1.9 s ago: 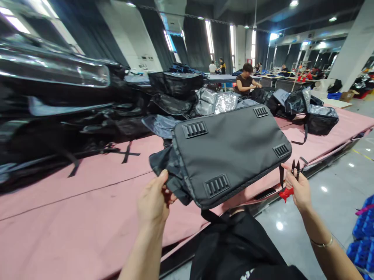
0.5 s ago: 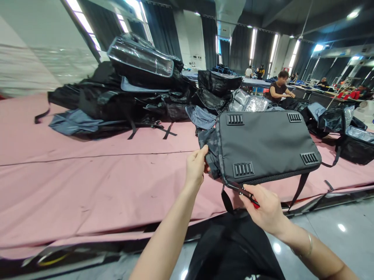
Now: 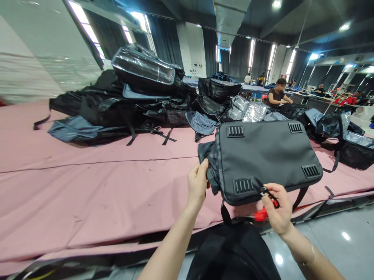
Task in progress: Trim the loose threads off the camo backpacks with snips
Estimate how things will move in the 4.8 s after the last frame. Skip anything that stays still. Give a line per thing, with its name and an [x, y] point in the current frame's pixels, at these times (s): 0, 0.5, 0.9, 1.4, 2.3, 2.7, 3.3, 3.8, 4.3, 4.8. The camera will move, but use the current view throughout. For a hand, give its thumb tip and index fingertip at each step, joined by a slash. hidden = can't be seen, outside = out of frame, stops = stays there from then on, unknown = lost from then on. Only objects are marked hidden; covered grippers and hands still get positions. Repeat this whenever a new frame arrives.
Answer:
camo backpack: [262, 159] [272, 191] [274, 193] [266, 183] [254, 183] stops
black thread snips with red ribbon: [266, 193] [342, 225] [348, 256] [330, 217] [274, 226] [273, 216] [250, 217] [249, 214] [254, 215] [268, 208]
left hand: [208, 161]/[204, 174] [269, 255]/[269, 253] [228, 173]/[226, 165] [220, 207]/[217, 206] [239, 214]/[242, 214] [233, 212]/[234, 216] [231, 216]/[232, 215] [233, 217]/[235, 218] [233, 217]/[235, 218] [237, 225]/[238, 232]
right hand: [264, 199]/[265, 190] [335, 214]/[324, 220] [334, 243]/[330, 233] [325, 214]/[329, 206] [270, 217]/[263, 212] [264, 216]/[262, 208] [247, 221]/[246, 213] [248, 218]/[247, 213] [250, 216]/[249, 213] [257, 206]/[262, 219]

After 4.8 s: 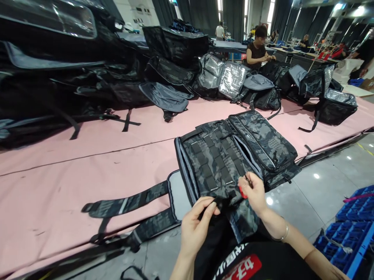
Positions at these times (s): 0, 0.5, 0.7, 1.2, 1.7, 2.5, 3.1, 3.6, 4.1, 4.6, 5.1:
black thread snips with red ribbon: [248, 181] [232, 192] [238, 194] [238, 199] [251, 189] [250, 192] [249, 193] [246, 203] stops
left hand: [215, 205]/[218, 210] [221, 208]/[225, 197] [218, 202]/[220, 202] [212, 198]/[214, 202] [214, 199]/[215, 207] [207, 191]/[208, 195] [231, 199]/[228, 204] stops
right hand: [236, 182]/[243, 192] [227, 196]/[230, 203] [231, 192]/[233, 200] [233, 205]/[233, 197] [250, 192]/[247, 187] [248, 194]/[247, 190] [248, 197]/[247, 192] [242, 206]/[242, 199] stops

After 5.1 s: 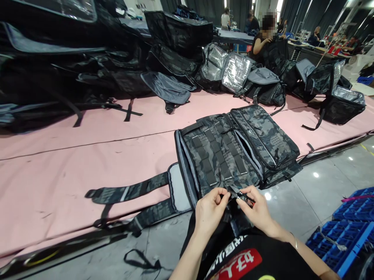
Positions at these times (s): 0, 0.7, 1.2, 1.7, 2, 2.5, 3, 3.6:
black thread snips with red ribbon: [243, 198] [242, 197] [242, 193] [243, 194] [242, 188] [240, 189] [246, 189] [247, 193]
left hand: [228, 193]/[226, 197] [227, 193]/[226, 196] [227, 191]/[226, 194] [227, 193]/[225, 197] [225, 185]/[223, 191] [218, 189]/[219, 196] [221, 191]/[223, 191] [211, 193]/[213, 192]
right hand: [238, 201]/[240, 195] [239, 201]/[239, 194] [236, 196]/[239, 192] [236, 195]/[238, 189] [236, 189]/[238, 185] [236, 192]/[238, 187] [243, 194]/[243, 190] [241, 196]/[241, 191]

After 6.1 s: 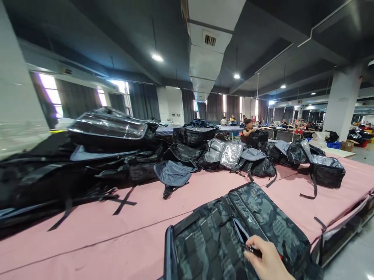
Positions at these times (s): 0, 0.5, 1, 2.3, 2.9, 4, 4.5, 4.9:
camo backpack: [237, 241] [242, 247] [245, 254] [248, 266] outside outside outside outside
black thread snips with red ribbon: [254, 250] [215, 209] [217, 217] [225, 225] [221, 253] [215, 262] stops
right hand: [248, 253]/[246, 251] [215, 212]/[214, 212] [221, 218]/[220, 219] [221, 225]/[218, 220] [211, 257]/[213, 266] [214, 268]/[212, 259] [215, 268]/[212, 259] [215, 269]/[213, 262]

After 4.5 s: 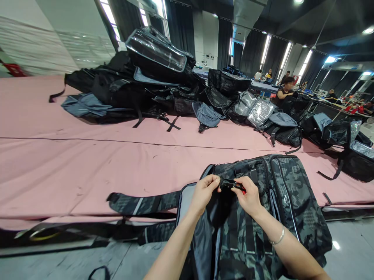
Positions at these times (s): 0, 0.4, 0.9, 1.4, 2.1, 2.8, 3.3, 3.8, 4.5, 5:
camo backpack: [260, 218] [260, 219] [261, 219] [260, 219] [259, 209] [259, 200] [259, 202] [258, 209] [260, 217] [260, 217]
black thread snips with red ribbon: [237, 185] [237, 185] [238, 185] [238, 185] [240, 184] [240, 185] [241, 185] [246, 183] [238, 185] [245, 181]
left hand: [221, 179]/[220, 185] [224, 180]/[222, 186] [223, 179]/[221, 185] [223, 180]/[221, 186] [227, 181]/[226, 187] [230, 186]/[226, 183] [230, 186]/[228, 183] [230, 185]/[228, 184] [224, 180]/[223, 182] [232, 174]/[230, 181]
right hand: [235, 187]/[234, 182] [235, 188]/[234, 184] [236, 187]/[234, 183] [236, 187]/[234, 183] [232, 188]/[235, 181] [233, 183]/[236, 188] [236, 183]/[239, 190] [238, 182]/[239, 187] [236, 186]/[235, 184] unknown

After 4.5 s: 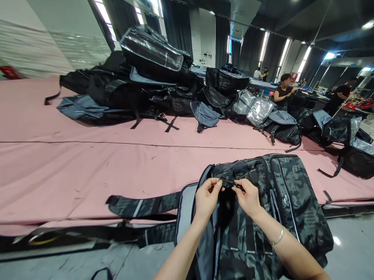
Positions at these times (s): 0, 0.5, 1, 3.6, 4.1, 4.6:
camo backpack: [260, 218] [260, 218] [263, 216] [251, 186] [248, 181] [223, 167]
black thread snips with red ribbon: [237, 186] [245, 182] [251, 178] [339, 232] [326, 213] [303, 215]
left hand: [222, 181]/[222, 183] [230, 175]/[229, 182] [236, 173]/[236, 177] [228, 231]/[237, 206] unknown

